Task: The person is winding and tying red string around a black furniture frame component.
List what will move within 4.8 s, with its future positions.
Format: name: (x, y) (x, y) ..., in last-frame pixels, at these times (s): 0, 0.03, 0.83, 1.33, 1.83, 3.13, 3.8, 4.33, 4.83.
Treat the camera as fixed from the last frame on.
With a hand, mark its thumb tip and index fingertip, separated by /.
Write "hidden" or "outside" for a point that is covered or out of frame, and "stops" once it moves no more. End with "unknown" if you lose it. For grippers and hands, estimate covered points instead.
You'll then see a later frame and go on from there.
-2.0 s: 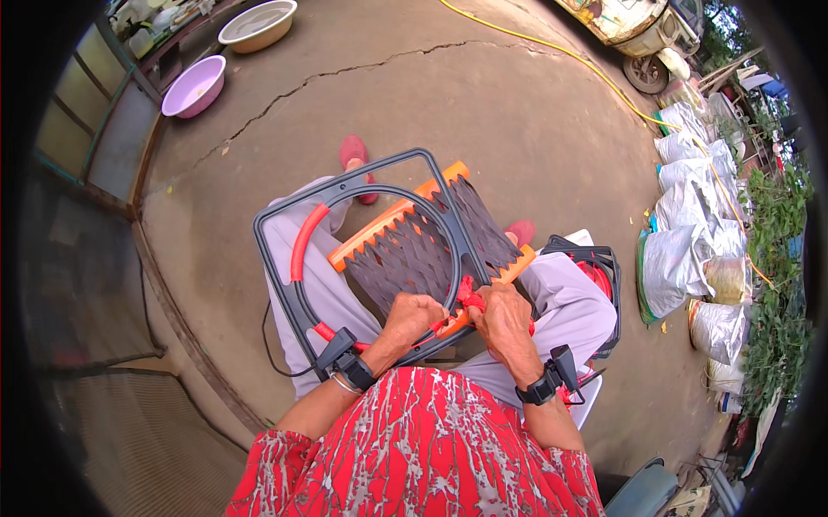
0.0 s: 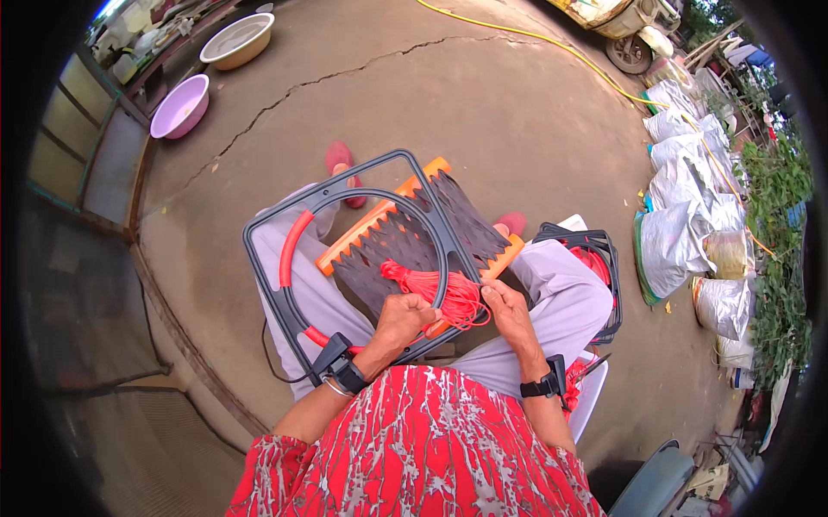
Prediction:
bundle of red string: (437, 290) (437, 290) (421, 285) (424, 247) (563, 313) (461, 315) (445, 301) (444, 287) (403, 274)
right hand: (485, 288)/(482, 280) (484, 291)/(481, 284) (434, 282)/(439, 272) (439, 219)/(431, 207) (568, 284)/(558, 275) (453, 296)/(462, 281) (452, 284)/(454, 271) (424, 275)/(421, 258) (400, 278)/(399, 255)

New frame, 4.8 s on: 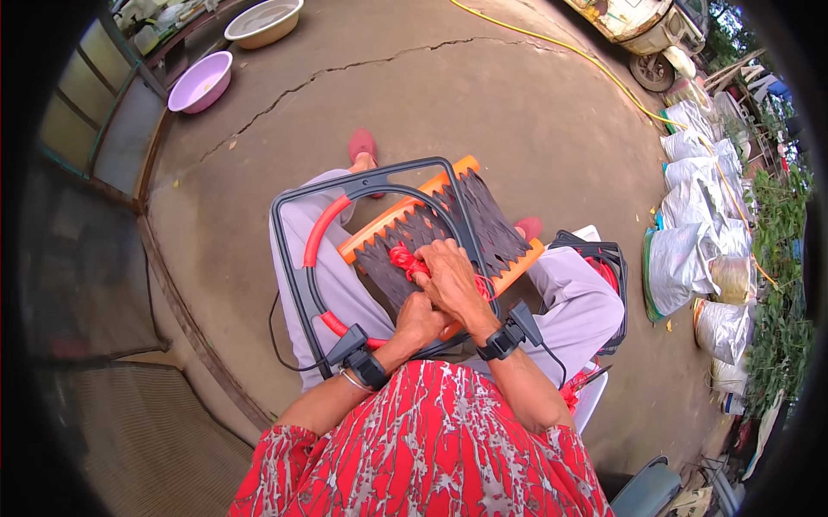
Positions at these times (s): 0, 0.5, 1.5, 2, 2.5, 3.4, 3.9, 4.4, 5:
black frame with red-wrapped ring: (384, 268) (378, 260) (385, 248) (382, 241) (386, 244) (386, 247) (389, 242) (383, 242) (391, 244)
bundle of red string: (424, 269) (555, 297) (493, 345) (486, 315) (494, 312) (493, 311) (494, 305) (499, 308) (498, 323)
left hand: (457, 313)/(448, 314) (451, 301)/(451, 304) (449, 286)/(449, 293) (448, 274)/(449, 274) (404, 289)/(408, 277) unknown
right hand: (420, 272)/(422, 249) (574, 270)/(557, 261) (477, 328)/(481, 322) (502, 290)/(493, 281) (513, 282)/(506, 274) (509, 283)/(503, 274) (511, 277)/(505, 269) (519, 277)/(513, 266) (511, 294)/(501, 282)

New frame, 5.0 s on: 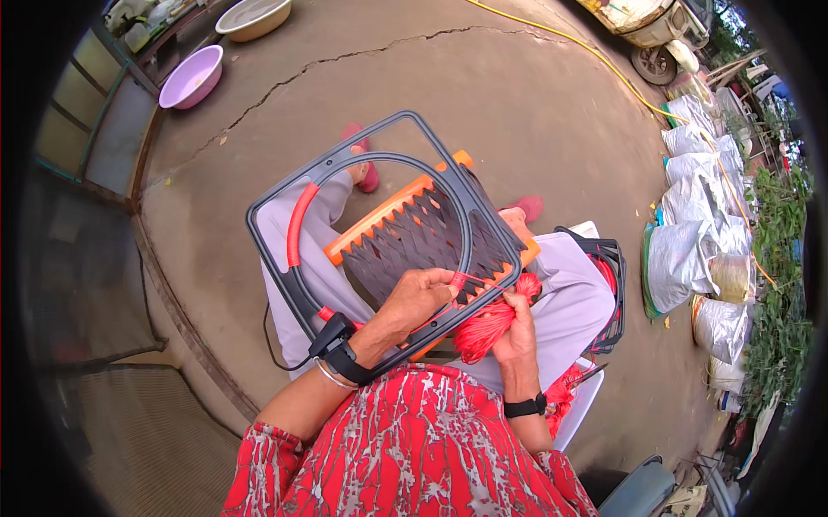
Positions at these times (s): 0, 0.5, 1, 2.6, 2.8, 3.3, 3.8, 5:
black frame with red-wrapped ring: (380, 242) (379, 242) (380, 244) (371, 257) (374, 257) (364, 255) (380, 257) (377, 255)
bundle of red string: (492, 323) (494, 332) (495, 315) (476, 294) (452, 269) (446, 281) (434, 269) (478, 317)
left hand: (455, 283)/(464, 285) (459, 283)/(462, 291) (457, 283)/(462, 293) (451, 304)/(449, 312) (452, 303)/(452, 310) (446, 297)/(441, 307) (452, 305)/(442, 309) (451, 306)/(449, 310)
right hand: (506, 294)/(495, 280) (500, 307)/(498, 296) (499, 288)/(498, 285) (483, 303)/(485, 289) (465, 285)/(465, 261) (447, 285)/(456, 248) (425, 276)/(432, 257) (475, 294)/(486, 285)

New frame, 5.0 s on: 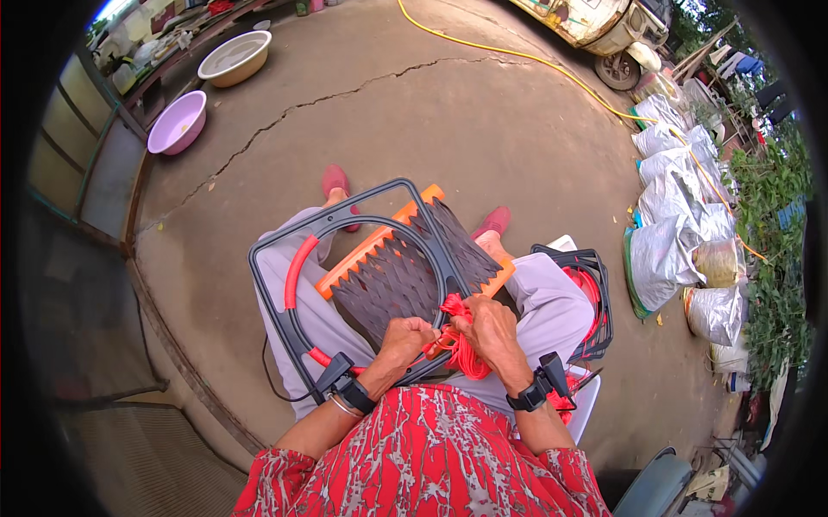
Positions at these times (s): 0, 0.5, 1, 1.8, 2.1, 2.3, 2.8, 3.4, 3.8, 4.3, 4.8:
bundle of red string: (463, 340) (447, 335) (427, 319) (480, 334) (495, 324) (515, 316) (493, 361) (443, 325) (421, 299) (424, 288) (411, 295)
left hand: (438, 333)/(437, 337) (433, 329)/(430, 336) (430, 328)/(427, 336) (435, 328)/(438, 331) (425, 322)/(434, 336) (431, 323)/(439, 337) (431, 328)/(437, 335) stops
right hand: (458, 320)/(468, 310) (447, 315)/(447, 297) (427, 303)/(429, 281) (501, 316)/(512, 299) (530, 317)/(535, 302) (503, 318)/(533, 307) (485, 339)/(487, 334) (449, 313)/(450, 295) (422, 297)/(425, 278) (416, 299)/(424, 273) (406, 304)/(417, 287)

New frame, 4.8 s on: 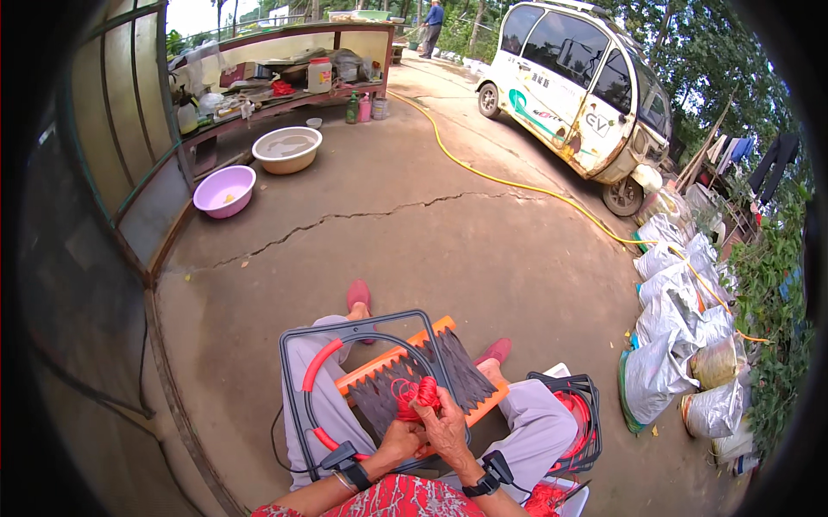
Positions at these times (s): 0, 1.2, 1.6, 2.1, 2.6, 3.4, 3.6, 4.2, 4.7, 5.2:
black frame with red-wrapped ring: (370, 392) (343, 382) (357, 388) (357, 389) (366, 386) (363, 392) (361, 392) (358, 395) stops
bundle of red string: (418, 397) (565, 429) (492, 437) (481, 439) (468, 431) (490, 428) (476, 435) (468, 424) (432, 419) (422, 407)
left hand: (432, 433)/(428, 440) (406, 402)/(409, 411) (419, 415)/(423, 424) (419, 420)/(422, 429) (424, 415)/(428, 425) (419, 426)/(422, 436) (421, 427)/(422, 436) (426, 431)/(423, 437) (426, 432)/(421, 439) (420, 437)/(417, 442)
right hand: (413, 403)/(424, 392) (610, 422)/(599, 415) (491, 423)/(492, 416) (475, 417)/(475, 419) (465, 408)/(465, 410) (476, 413)/(481, 414) (472, 431)/(482, 423) (440, 428)/(445, 418) (443, 418)/(443, 402) (415, 413)/(421, 402)

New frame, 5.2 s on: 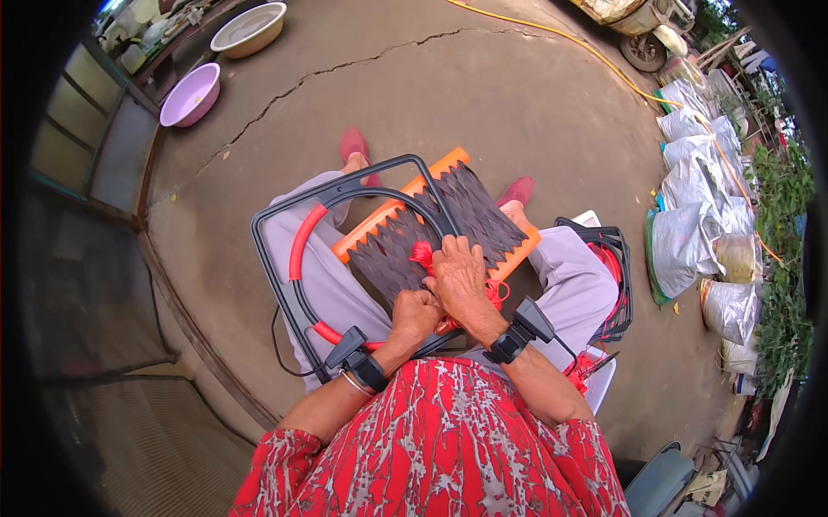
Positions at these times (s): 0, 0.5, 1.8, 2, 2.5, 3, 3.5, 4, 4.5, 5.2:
black frame with red-wrapped ring: (367, 268) (363, 264) (370, 262) (367, 259) (368, 261) (370, 263) (378, 250) (383, 256) (374, 261) (367, 258)
bundle of red string: (440, 266) (584, 296) (449, 283) (440, 280) (442, 270) (474, 287) (604, 349) (546, 315) (531, 305) (445, 276)
left hand: (443, 303)/(440, 310) (442, 297)/(438, 303) (448, 301)/(444, 309) (447, 299)/(442, 307) (435, 302)/(436, 309) (450, 302)/(444, 307) (454, 288)/(456, 296) (453, 301)/(454, 307) (453, 298)/(453, 305) (446, 296)/(443, 304)
right hand: (433, 275)/(438, 261) (611, 258)/(580, 245) (458, 283)/(458, 252) (450, 277)/(453, 250) (427, 278)/(433, 258) (498, 257)/(486, 242) (639, 313)/(635, 312) (551, 292)/(550, 283) (537, 282)/(538, 271) (461, 280)/(462, 261)

